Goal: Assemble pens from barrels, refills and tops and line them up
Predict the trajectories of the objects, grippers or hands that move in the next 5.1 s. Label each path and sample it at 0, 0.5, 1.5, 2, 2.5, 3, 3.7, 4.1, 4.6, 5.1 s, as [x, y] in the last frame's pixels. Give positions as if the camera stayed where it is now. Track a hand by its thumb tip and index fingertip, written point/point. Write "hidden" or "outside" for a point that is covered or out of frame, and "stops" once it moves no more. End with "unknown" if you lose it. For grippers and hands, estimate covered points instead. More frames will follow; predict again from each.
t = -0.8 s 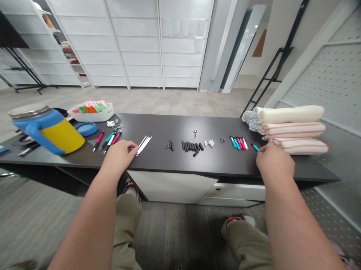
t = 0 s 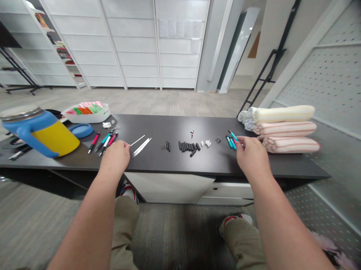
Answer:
teal pen barrel: [234, 137] [179, 159] [180, 158] [175, 149] [168, 149] [175, 153] [170, 152] stops
white pen refill: [138, 140] [162, 133] [216, 143] [225, 142] [218, 139] [216, 139] [216, 139] [217, 140] [220, 140] [211, 138]
left hand: [128, 146]/[128, 149] [154, 146]/[158, 146] [178, 160]/[178, 159] [172, 151]/[171, 151] [170, 152]/[170, 152] [174, 151]/[171, 149] [170, 145]/[170, 147] stops
right hand: [238, 144]/[236, 141] [186, 163]/[186, 163] [208, 144]/[207, 146] [217, 144]/[217, 142] [216, 147]/[211, 140] [214, 145]/[210, 141] [212, 144]/[209, 141] [213, 144]/[211, 141] [213, 146]/[211, 142] [206, 141]/[203, 138]

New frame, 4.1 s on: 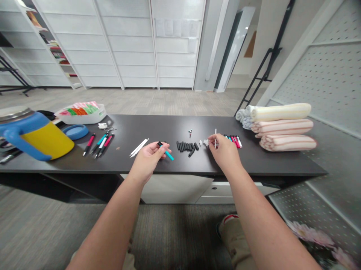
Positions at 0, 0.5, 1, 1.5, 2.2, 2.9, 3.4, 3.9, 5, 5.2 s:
white pen refill: [215, 139] [218, 140] [209, 137] [209, 137] [209, 137] [207, 132] [206, 133] [209, 154] [191, 141] [189, 143]
left hand: [168, 145]/[169, 147] [168, 145]/[169, 147] [168, 145]/[169, 147] [168, 146]/[169, 147] [169, 146]/[169, 148] [169, 146]/[169, 148] [168, 146]/[170, 148] [166, 144]/[169, 148] [180, 152]/[180, 156] [180, 151]/[180, 155]
right hand: [211, 143]/[209, 141] [212, 146]/[210, 141] [204, 141]/[202, 138] [205, 141]/[201, 138] [205, 141]/[200, 137] [205, 141]/[200, 138] [206, 143]/[200, 140] [207, 153]/[201, 152] [187, 152]/[187, 151] [184, 154]/[183, 153]

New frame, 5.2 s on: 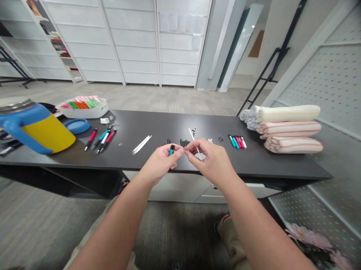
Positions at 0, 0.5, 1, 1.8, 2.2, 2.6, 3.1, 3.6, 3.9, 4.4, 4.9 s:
white pen refill: [194, 141] [194, 143] [206, 134] [215, 134] [214, 134] [214, 133] [212, 134] [211, 134] [210, 136] [199, 139] [193, 141]
left hand: [185, 150]/[184, 153] [182, 149]/[179, 154] [179, 145]/[180, 150] [177, 144]/[177, 148] [178, 144]/[177, 149] [178, 144]/[177, 149] [178, 144]/[178, 149] [170, 141]/[175, 145] [171, 143]/[175, 145] [185, 152]/[182, 150] [186, 152]/[182, 153]
right hand: [189, 153]/[188, 152] [186, 154]/[183, 145] [196, 142]/[199, 138] [209, 141]/[209, 139] [208, 141]/[208, 139] [208, 140]/[208, 138] [207, 142]/[206, 138] [206, 143]/[205, 139] [206, 144]/[205, 141] [196, 149]/[195, 147] [188, 155]/[185, 154]

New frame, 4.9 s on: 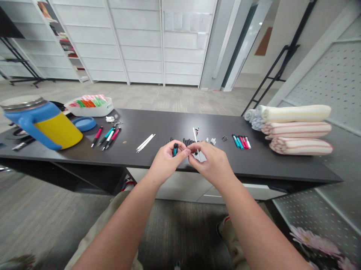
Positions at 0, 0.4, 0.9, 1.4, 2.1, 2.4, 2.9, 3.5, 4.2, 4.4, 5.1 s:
teal pen barrel: [175, 151] [169, 149] [173, 148] [179, 144] [180, 144] [181, 145] [182, 144] [184, 145] [193, 159] [187, 155] [154, 140]
white pen refill: [196, 140] [194, 146] [189, 148] [198, 139] [206, 146] [202, 149] [198, 143] [197, 145] [197, 147] [189, 144] [159, 130]
left hand: [190, 151]/[186, 152] [163, 139]/[168, 138] [166, 139]/[169, 139] [173, 139]/[178, 138] [176, 140]/[178, 140] [178, 141]/[180, 140] [178, 140]/[178, 140] [179, 141]/[178, 140] [198, 169]/[198, 168] [193, 162]/[194, 165] [163, 142]/[161, 143]
right hand: [191, 154]/[189, 152] [189, 155]/[188, 154] [185, 158]/[183, 158] [188, 150]/[189, 149] [206, 145]/[191, 147] [201, 146]/[187, 151] [193, 146]/[194, 141] [194, 147]/[192, 147] [194, 151]/[194, 153] [193, 151]/[191, 146] [168, 158]/[171, 148]

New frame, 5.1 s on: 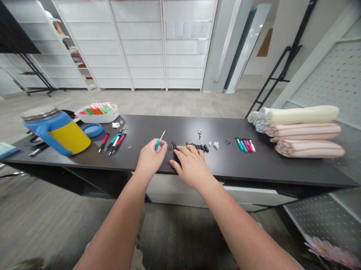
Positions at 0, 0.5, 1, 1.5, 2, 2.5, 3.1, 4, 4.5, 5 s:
teal pen barrel: [157, 145] [160, 146] [155, 148] [156, 150] [175, 158] [176, 154] stops
white pen refill: [162, 135] [168, 140] [163, 143] [165, 146] [183, 157] [185, 149] [187, 150] [186, 150] [187, 151] [184, 152]
black pen grip section: hidden [186, 154] [189, 153] [194, 151] [199, 156] [213, 151] [210, 152] [210, 154] [211, 156] [204, 156]
left hand: [166, 146]/[164, 147] [167, 151]/[164, 147] [160, 152]/[157, 152] [162, 149]/[158, 149] [187, 160]/[186, 158] [183, 154]/[184, 157] [185, 156]/[184, 160] stops
right hand: [171, 162]/[174, 152] [187, 157]/[188, 157] [190, 155]/[190, 156] [194, 152]/[190, 149] [186, 154]/[189, 161] [199, 143]/[195, 145] [197, 145]/[193, 145] [196, 146]/[193, 145] [197, 147]/[194, 146] [189, 151]/[187, 148]

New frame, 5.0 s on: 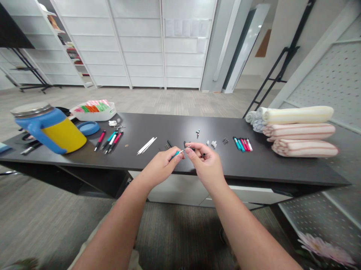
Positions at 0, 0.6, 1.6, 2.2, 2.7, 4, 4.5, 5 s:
teal pen barrel: [176, 154] [181, 155] [182, 155] [180, 154] [171, 148] [183, 158] [184, 161] [182, 164]
white pen refill: [182, 151] [186, 153] [187, 152] [187, 150] [179, 142] hidden hidden hidden
black pen grip section: [202, 155] [203, 155] [203, 156] [202, 155] [201, 144] [193, 159] [193, 162] [191, 164]
left hand: [182, 156]/[182, 161] [183, 158]/[184, 163] [182, 158]/[183, 162] [183, 156]/[183, 162] [174, 150]/[177, 153] [183, 161]/[182, 163] [182, 164]/[180, 166] [181, 167]/[179, 166]
right hand: [187, 150]/[185, 147] [186, 153]/[186, 154] [187, 154]/[186, 156] [186, 154]/[188, 153] [202, 146]/[198, 146] [188, 161]/[185, 159] [186, 164]/[188, 159] [188, 167]/[186, 166]

